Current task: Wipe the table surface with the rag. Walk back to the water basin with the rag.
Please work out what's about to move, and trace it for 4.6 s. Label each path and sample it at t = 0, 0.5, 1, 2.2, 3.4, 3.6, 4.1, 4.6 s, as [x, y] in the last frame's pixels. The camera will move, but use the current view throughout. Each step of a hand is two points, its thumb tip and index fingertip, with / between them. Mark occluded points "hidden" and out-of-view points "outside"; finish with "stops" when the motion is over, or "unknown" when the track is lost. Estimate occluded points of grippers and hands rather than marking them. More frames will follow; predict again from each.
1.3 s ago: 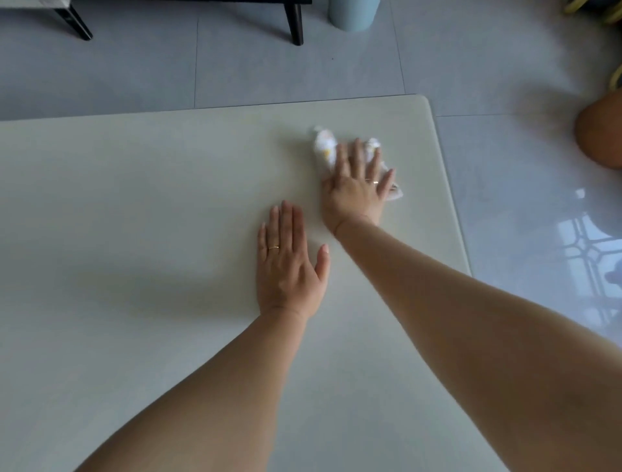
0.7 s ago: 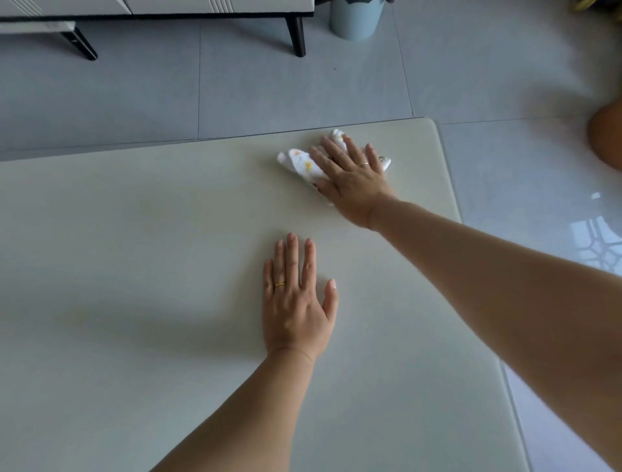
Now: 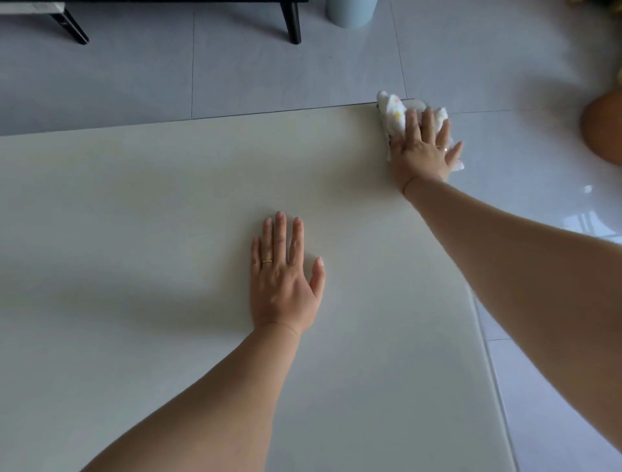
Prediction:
white patterned rag: [418, 128] [405, 225] [415, 329] outside outside outside hidden hidden
left hand: [314, 259]/[293, 222] [315, 261]/[293, 222] [366, 400]/[343, 351] [357, 443]/[330, 385] outside outside unknown
right hand: [397, 133]/[411, 110] [385, 233]/[393, 201] [400, 350]/[400, 307] outside outside outside unknown

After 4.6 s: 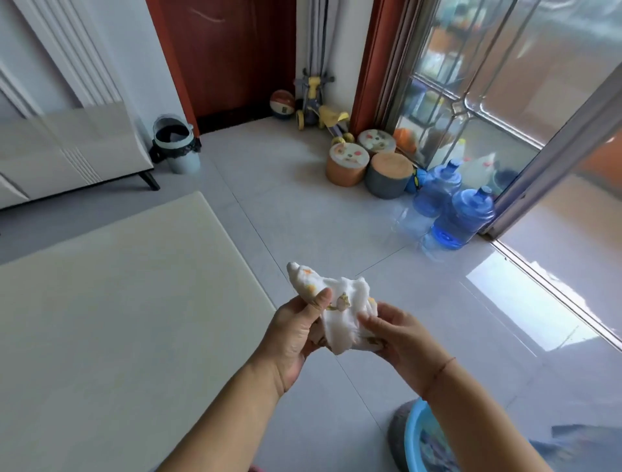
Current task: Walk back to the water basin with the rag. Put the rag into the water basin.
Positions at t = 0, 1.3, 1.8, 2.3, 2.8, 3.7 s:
white patterned rag: [337, 309] outside outside outside outside outside
left hand: [334, 291]/[343, 293] [493, 390]/[488, 391] outside outside outside/[430, 462] outside
right hand: [356, 313]/[346, 313] outside outside outside outside outside

